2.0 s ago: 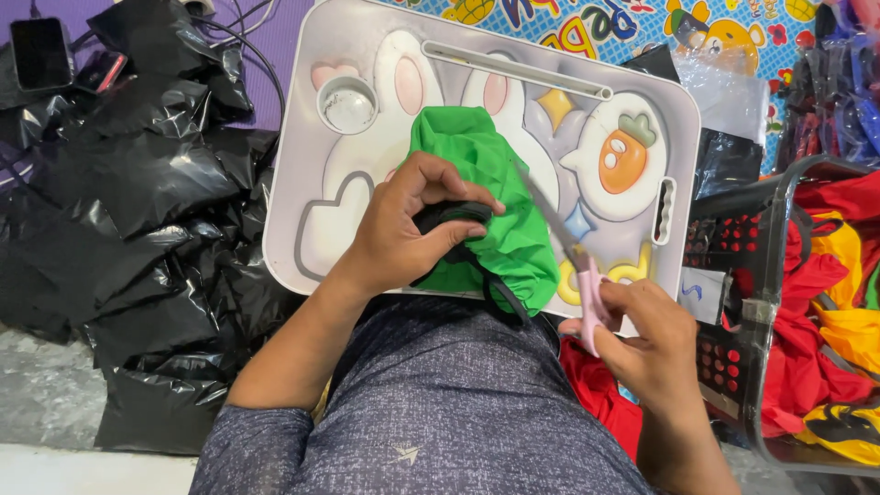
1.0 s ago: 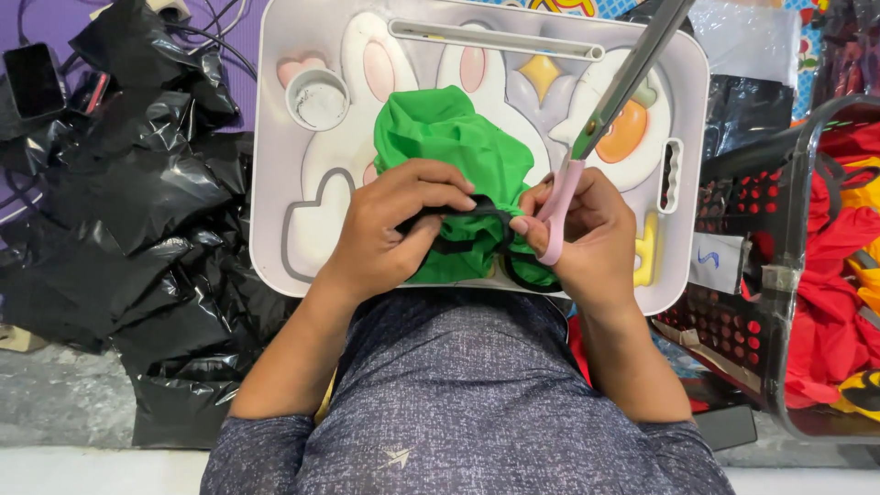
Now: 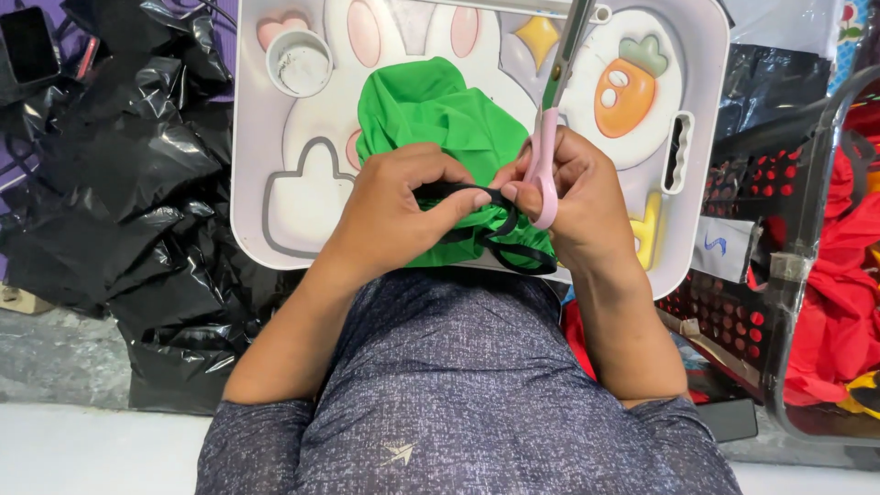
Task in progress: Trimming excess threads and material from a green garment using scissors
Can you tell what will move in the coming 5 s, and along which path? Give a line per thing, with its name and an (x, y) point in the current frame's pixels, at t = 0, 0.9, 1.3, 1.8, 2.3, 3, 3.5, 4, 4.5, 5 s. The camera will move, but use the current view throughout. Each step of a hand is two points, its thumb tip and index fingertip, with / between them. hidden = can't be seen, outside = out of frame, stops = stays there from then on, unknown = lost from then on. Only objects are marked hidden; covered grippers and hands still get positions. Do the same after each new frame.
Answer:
green garment with black trim: (451, 148) (461, 151) (470, 165) (463, 175) (466, 177) (463, 182) (454, 198) (457, 207) (453, 209) (461, 199)
pink-handled scissors: (553, 96) (577, 95) (587, 100) (547, 224) (542, 225) (552, 224) (542, 225) (553, 223) (555, 222) (622, 144)
left hand: (482, 192)/(477, 187) (479, 190)/(481, 191) (457, 164)/(457, 171) (454, 161)/(456, 159) (455, 165)/(459, 158) (459, 167)/(462, 167) (446, 167)/(455, 173) (441, 153)/(460, 168) (446, 160)/(462, 176) (451, 179)/(463, 157)
right hand: (497, 182)/(517, 167) (495, 179)/(530, 164) (518, 192)/(556, 172) (544, 298)/(564, 260) (558, 285)/(572, 261) (551, 296)/(572, 263) (550, 282)/(565, 258) (561, 285)/(579, 257) (573, 279)/(584, 261) (565, 230)/(601, 207)

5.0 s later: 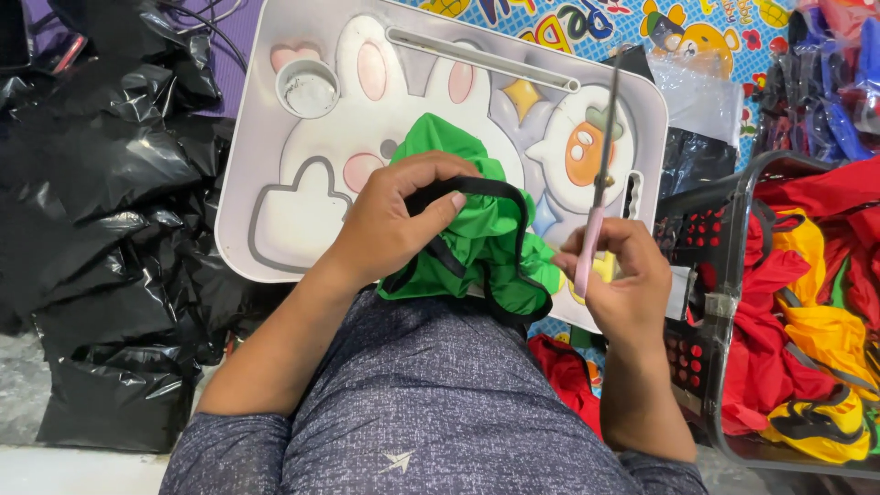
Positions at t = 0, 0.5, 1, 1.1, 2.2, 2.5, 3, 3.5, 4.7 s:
green garment with black trim: (470, 217) (475, 212) (465, 192) (464, 186) (460, 187) (461, 189) (460, 181) (379, 110) (426, 150)
pink-handled scissors: (601, 186) (584, 135) (590, 174) (586, 170) (619, 161) (608, 153) (566, 154) (564, 181) (584, 178)
left hand: (463, 199)/(475, 181) (451, 187)/(473, 180) (414, 193)/(407, 175) (455, 211)/(423, 185) (440, 167)/(442, 188) (427, 176)/(436, 157) (464, 209)/(440, 143) (405, 130)/(351, 50) (335, 156)/(303, 115)
right hand: (551, 256)/(582, 237) (514, 198)/(546, 186) (510, 206)/(548, 199) (503, 205)/(540, 200) (508, 204)/(545, 196) (506, 220)/(535, 206) (504, 216)/(517, 206) (568, 236)/(586, 217) (560, 218)/(580, 218)

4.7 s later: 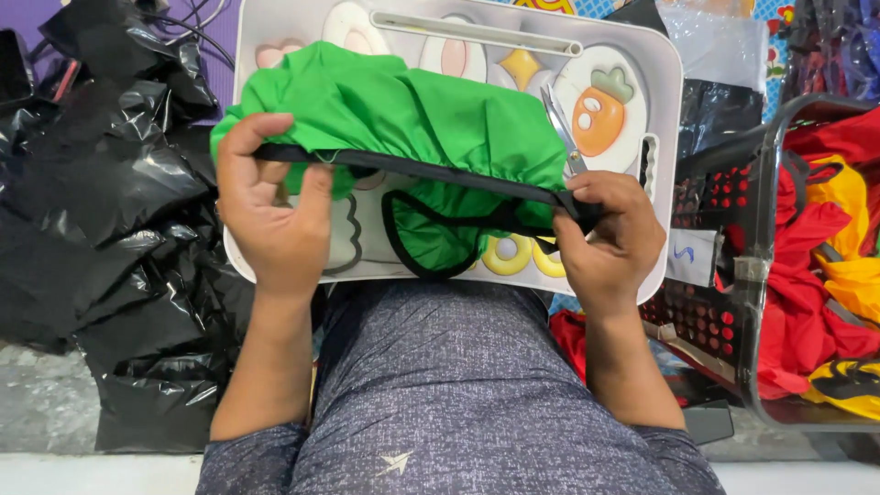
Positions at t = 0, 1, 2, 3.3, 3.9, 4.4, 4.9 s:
green garment with black trim: (413, 144) (430, 147) (435, 145) (457, 146) (468, 151) stops
pink-handled scissors: (569, 154) (569, 154) (569, 154) (590, 173) (624, 223) (583, 236) (576, 236)
left hand: (320, 162)/(281, 124) (425, 209)/(421, 170) (482, 213)/(456, 213) (489, 177)/(463, 178) (496, 183)/(477, 149) (503, 185)/(491, 158) (495, 187)/(472, 170)
right hand: (563, 200)/(584, 199) (462, 210)/(467, 195) (494, 195)/(500, 203) (590, 235)/(598, 229) (587, 292)/(610, 254) (573, 306)/(601, 266) (566, 303)/(593, 263)

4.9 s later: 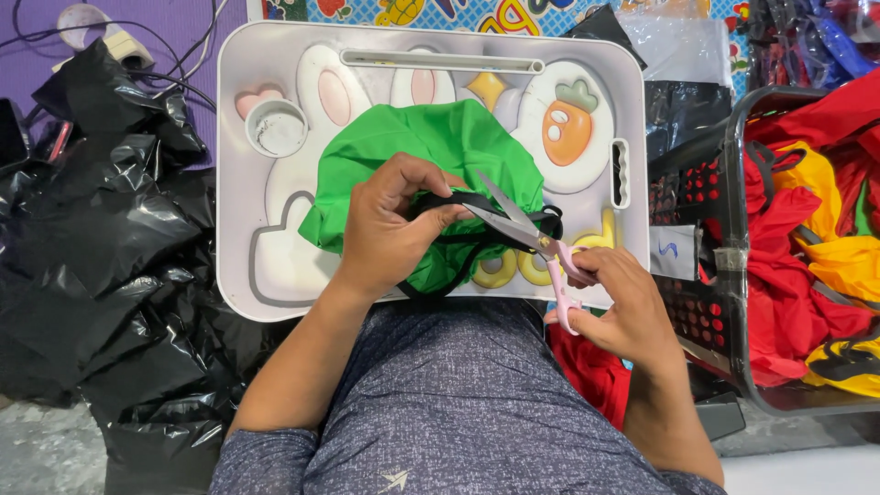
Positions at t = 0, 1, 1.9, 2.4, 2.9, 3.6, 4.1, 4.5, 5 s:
green garment with black trim: (437, 179) (424, 173) (421, 174) (420, 179) (417, 180) (423, 183) (425, 185) (431, 187) (425, 200)
pink-handled scissors: (546, 245) (545, 236) (580, 230) (545, 238) (556, 232) (599, 177) (591, 180) (585, 172) (585, 172)
left hand: (463, 206)/(440, 192) (469, 207)/(456, 215) (464, 208)/(438, 210) (465, 210)/(425, 198) (464, 213)/(431, 191) (416, 137)/(418, 172) (418, 143)/(424, 171) (434, 158)/(439, 185) (402, 152)/(410, 180)
right hand: (548, 309)/(570, 268) (564, 295)/(576, 259) (572, 297)/(590, 262) (565, 291)/(582, 260) (581, 277)/(591, 260) (601, 236)/(615, 219) (589, 242)/(607, 222) (484, 206)/(490, 187) (508, 193)/(509, 176)

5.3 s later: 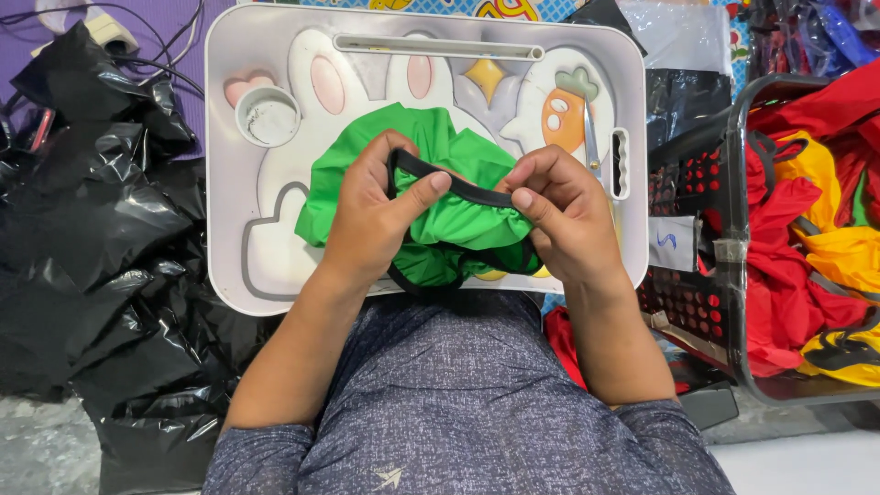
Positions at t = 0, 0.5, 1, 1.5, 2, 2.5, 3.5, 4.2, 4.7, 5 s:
green garment with black trim: (429, 195) (428, 201) (418, 196) (423, 193) (427, 195) (429, 193) (443, 205) (442, 211) stops
pink-handled scissors: (593, 158) (593, 158) (593, 158) (593, 158) (593, 158) (593, 158) (595, 174) (622, 189) (552, 237) (547, 236)
left hand: (439, 175)/(407, 168) (457, 182)/(446, 129) (473, 206)/(474, 209) (479, 202)/(489, 196) (493, 230)/(489, 207) (487, 222)/(494, 201) (475, 192)/(475, 185) (471, 192)/(473, 182) (471, 193)/(476, 186) (476, 202)/(479, 192)
right hand: (517, 189)/(514, 175) (503, 223)/(509, 197) (505, 211)/(521, 190) (495, 206)/(499, 202) (503, 202)/(507, 187) (516, 194)/(517, 195) (596, 220)/(622, 206) (599, 254)/(605, 225) (550, 304)/(568, 263) (548, 299)/(564, 261)

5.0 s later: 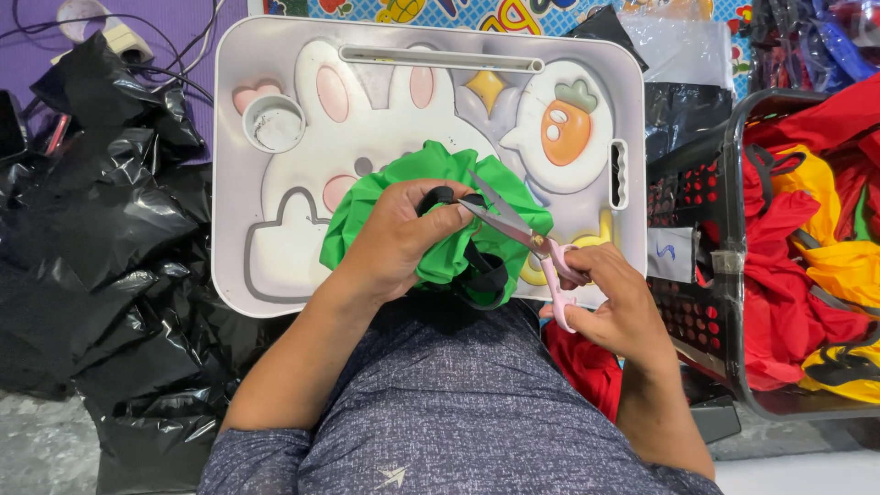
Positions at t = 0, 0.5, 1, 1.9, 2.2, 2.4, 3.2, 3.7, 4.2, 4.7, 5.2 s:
green garment with black trim: (440, 220) (439, 221) (439, 221) (439, 215) (439, 217) (460, 217) (445, 205) (424, 207) (426, 200) (414, 178) (434, 165)
pink-handled scissors: (539, 243) (538, 245) (555, 244) (599, 191) (564, 154) (564, 154) (564, 154) (564, 154) (564, 154) (564, 154) hidden
left hand: (471, 209)/(474, 200) (475, 214)/(474, 202) (472, 213)/(474, 205) (456, 186)/(464, 147) (480, 223)/(477, 171) (437, 217)/(427, 183) (309, 160)/(330, 161) (368, 205)/(382, 200) (367, 181)/(356, 207) (204, 166)/(203, 198) (348, 129)/(311, 142)
right hand: (543, 306)/(559, 270) (549, 297)/(558, 272) (552, 310)/(572, 272) (596, 252)/(614, 235) (511, 253)/(531, 188) (555, 183)/(557, 179) (590, 183)/(588, 187) (525, 178)/(537, 144) (531, 190)/(513, 191) (627, 159)/(627, 169) (572, 135)/(592, 131)

